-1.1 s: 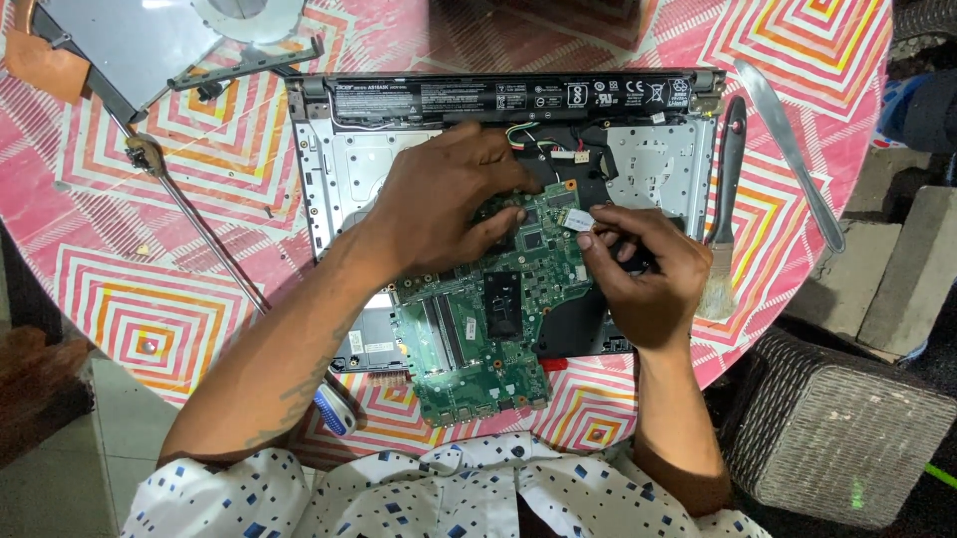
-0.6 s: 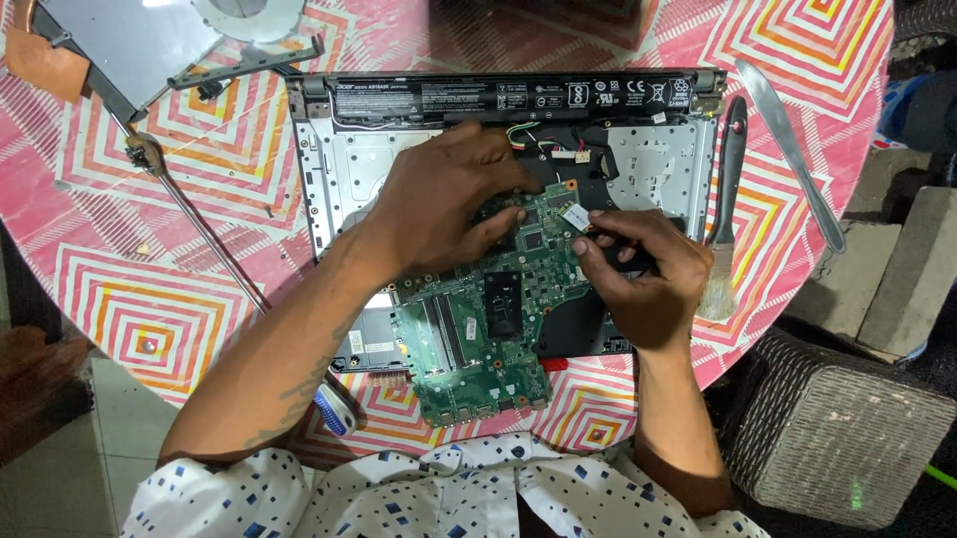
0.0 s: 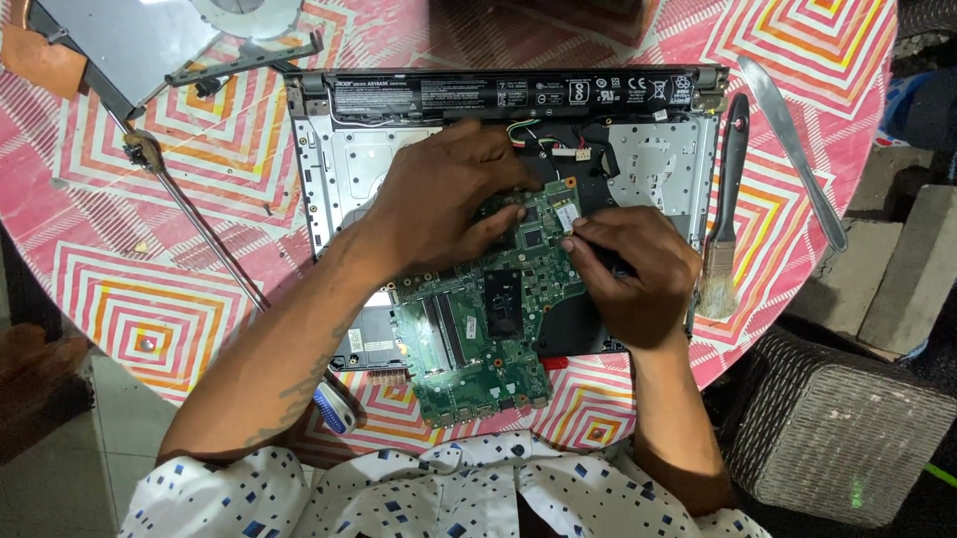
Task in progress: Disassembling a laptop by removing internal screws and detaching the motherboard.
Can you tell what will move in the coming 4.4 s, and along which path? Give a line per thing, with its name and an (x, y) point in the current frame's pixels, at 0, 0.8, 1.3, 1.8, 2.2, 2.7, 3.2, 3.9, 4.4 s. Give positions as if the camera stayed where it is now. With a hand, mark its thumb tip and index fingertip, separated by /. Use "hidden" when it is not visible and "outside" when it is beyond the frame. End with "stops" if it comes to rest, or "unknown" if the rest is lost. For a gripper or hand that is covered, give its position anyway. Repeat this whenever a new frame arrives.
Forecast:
right hand: (570, 231)/(574, 231) (596, 228)/(589, 230) (583, 229)/(573, 234) (584, 231)/(578, 236) (582, 228)/(574, 233) (576, 230)/(570, 233) (575, 232)/(568, 234) (577, 224)/(564, 220) (585, 224)/(566, 217)

